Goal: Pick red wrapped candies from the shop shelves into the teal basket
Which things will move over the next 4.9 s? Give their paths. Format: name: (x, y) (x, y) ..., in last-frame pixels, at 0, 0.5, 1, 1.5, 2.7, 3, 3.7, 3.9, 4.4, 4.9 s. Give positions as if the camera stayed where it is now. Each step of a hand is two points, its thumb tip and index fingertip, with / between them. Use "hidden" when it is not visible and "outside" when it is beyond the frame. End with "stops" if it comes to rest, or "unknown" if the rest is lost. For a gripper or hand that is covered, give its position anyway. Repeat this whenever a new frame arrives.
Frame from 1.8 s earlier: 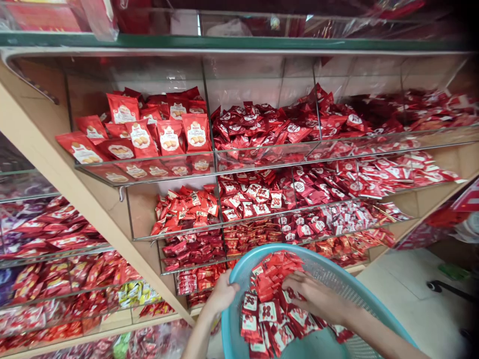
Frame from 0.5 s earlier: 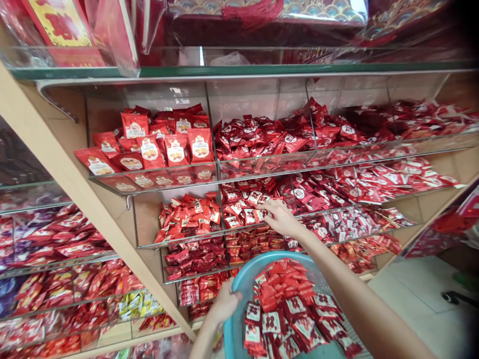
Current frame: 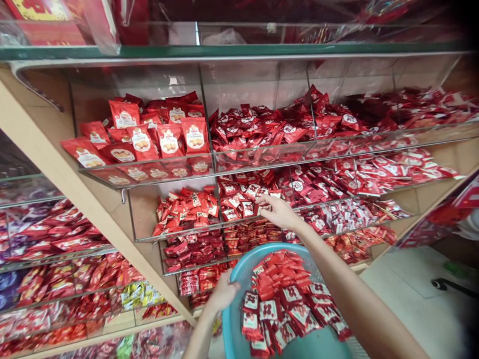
teal plastic basket: (303, 319) (313, 327) (315, 327) (315, 326) (307, 316) (311, 318) (316, 325) (316, 328) (317, 333) (314, 327)
red and white wrapped candy: (262, 207) (285, 204) (324, 275) (321, 282) hidden hidden hidden hidden hidden hidden
red and white wrapped candy: hidden hidden hidden hidden (273, 191) (275, 192) (304, 230) (310, 249) (314, 293) (313, 293)
right hand: (263, 210)/(256, 204) (288, 202)/(288, 193) (323, 270)/(323, 264) (322, 276)/(322, 282) (276, 195)/(267, 191) (278, 196)/(274, 196) (314, 225)/(311, 225) (322, 247)/(320, 248) (318, 281)/(320, 285) (316, 281)/(317, 283)

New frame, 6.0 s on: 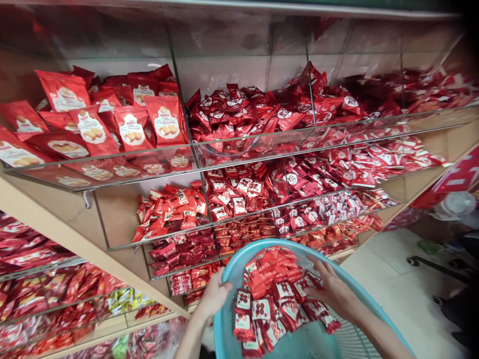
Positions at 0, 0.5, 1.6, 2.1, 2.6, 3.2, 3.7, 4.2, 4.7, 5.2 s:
teal plastic basket: (307, 319) (305, 316) (297, 311) (299, 314) (302, 311) stops
right hand: (308, 283)/(307, 256) (309, 292)/(301, 259) (249, 203)/(254, 204) (252, 203)/(253, 205) (284, 209)/(294, 220) (260, 199)/(263, 203) (252, 203)/(254, 203) (263, 196)/(270, 204) (252, 205)/(253, 207) (254, 202)/(259, 209)

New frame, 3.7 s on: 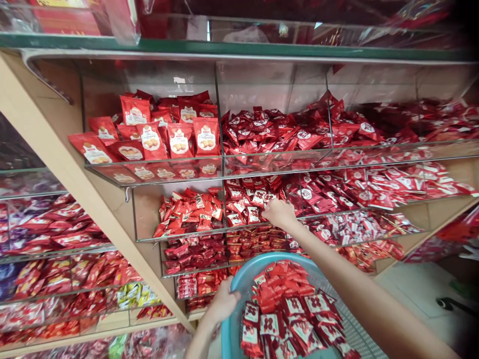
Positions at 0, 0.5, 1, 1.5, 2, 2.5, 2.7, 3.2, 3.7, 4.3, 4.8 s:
teal plastic basket: (308, 329) (312, 330) (308, 329) (308, 328) (308, 328) (308, 330) (310, 331) (312, 331) (316, 343) (325, 353) (322, 347)
red and white wrapped candy: hidden hidden hidden hidden hidden hidden hidden (281, 204) (296, 271) (285, 302) (275, 312)
right hand: (266, 212)/(268, 213) (278, 206)/(285, 215) (266, 214)/(267, 216) (269, 211)/(273, 219) (268, 211)/(270, 215) (273, 214)/(281, 216) (275, 214)/(280, 211) (282, 212)/(283, 207) (309, 262)/(298, 259) (287, 307)/(279, 291) (285, 325)/(267, 300)

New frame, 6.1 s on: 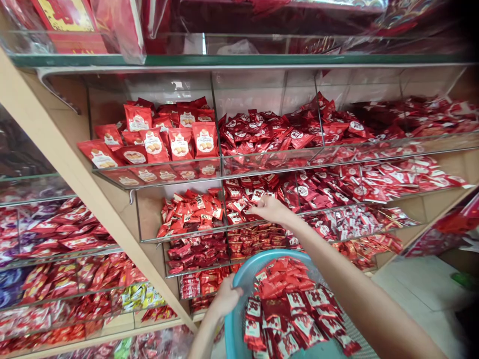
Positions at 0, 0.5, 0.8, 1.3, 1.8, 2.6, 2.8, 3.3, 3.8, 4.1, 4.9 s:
teal plastic basket: (308, 327) (324, 336) (326, 345) (322, 334) (318, 329) (309, 312) (307, 309) (305, 306) (305, 305) (305, 307) (307, 312)
red and white wrapped candy: (251, 208) (298, 239) (297, 283) (299, 290) (295, 287) hidden hidden hidden hidden hidden hidden
red and white wrapped candy: hidden (258, 195) (258, 195) (258, 195) (258, 195) (258, 195) (258, 195) (258, 195) (258, 197) (259, 200) (307, 224)
left hand: (241, 294)/(248, 283) (242, 292)/(247, 284) (243, 292)/(247, 285) (243, 293)/(248, 284) (243, 293)/(248, 284) (243, 289)/(248, 281) stops
right hand: (249, 210)/(260, 214) (301, 244)/(304, 241) (308, 293)/(307, 283) (311, 296)/(306, 295) (297, 285)/(297, 284) (277, 193)/(270, 192) (277, 194)/(272, 192) (278, 195)/(272, 194) (263, 195)/(253, 194) (260, 195)/(256, 196) (312, 229)/(304, 216)

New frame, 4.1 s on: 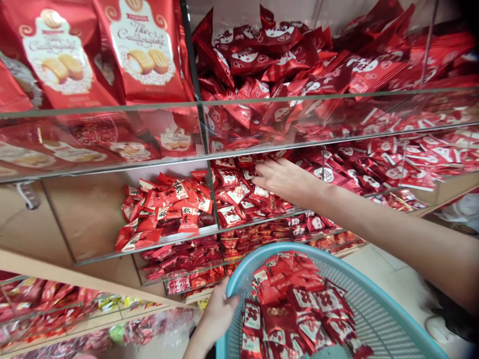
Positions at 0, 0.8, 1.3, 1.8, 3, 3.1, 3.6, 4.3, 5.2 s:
teal plastic basket: (320, 325) (322, 331) (336, 350) (339, 355) (330, 340) (328, 338) (326, 334) (330, 343) (339, 358)
red and white wrapped candy: (261, 188) (336, 226) (367, 284) (353, 301) hidden hidden hidden hidden hidden
dark red wrapped candy: hidden hidden hidden hidden hidden hidden (265, 190) (274, 186) (262, 318)
right hand: (266, 182)/(259, 183) (351, 239)/(338, 218) (385, 297)/(363, 280) (370, 311)/(344, 299) (302, 200)/(295, 197) (284, 194)/(281, 193) (263, 199)/(266, 195) (288, 178)/(286, 182) (266, 296)/(270, 303)

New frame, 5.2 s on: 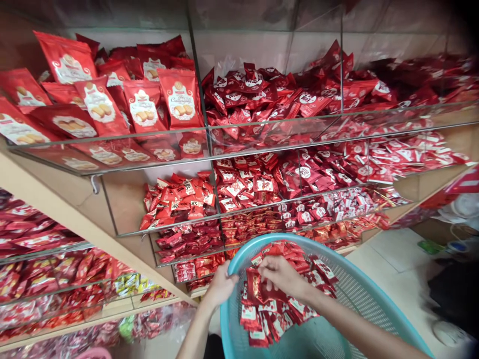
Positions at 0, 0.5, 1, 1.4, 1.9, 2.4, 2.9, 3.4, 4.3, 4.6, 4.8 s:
teal plastic basket: (316, 315) (309, 307) (309, 305) (310, 307) (311, 309) (311, 308) (310, 304) (305, 304) (308, 314) stops
red and white wrapped candy: (264, 184) (264, 184) (264, 184) (262, 184) (263, 250) (251, 278) stops
right hand: (258, 268)/(262, 275) (265, 243)/(264, 252) (268, 189)/(254, 175) (269, 190)/(257, 174) (269, 259)/(252, 228) (252, 284)/(246, 265) (248, 278)/(247, 270) (254, 192)/(261, 178) (255, 201)/(259, 182) (261, 193)/(259, 185) (271, 186)/(267, 182)

